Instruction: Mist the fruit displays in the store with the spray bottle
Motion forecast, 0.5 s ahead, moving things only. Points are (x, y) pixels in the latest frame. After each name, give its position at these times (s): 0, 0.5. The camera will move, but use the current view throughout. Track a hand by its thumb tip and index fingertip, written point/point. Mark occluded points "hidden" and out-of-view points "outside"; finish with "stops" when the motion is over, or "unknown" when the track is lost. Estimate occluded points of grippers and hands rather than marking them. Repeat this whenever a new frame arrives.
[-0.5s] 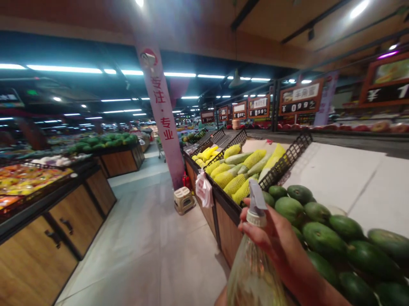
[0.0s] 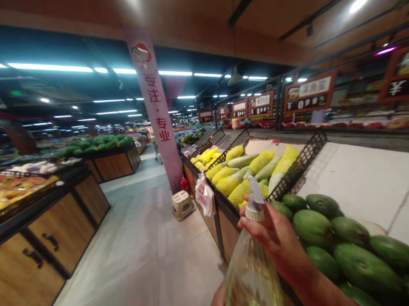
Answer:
clear yellowish spray bottle: (252, 259) (223, 224)
right hand: (241, 215)/(239, 204) (223, 188)/(230, 185)

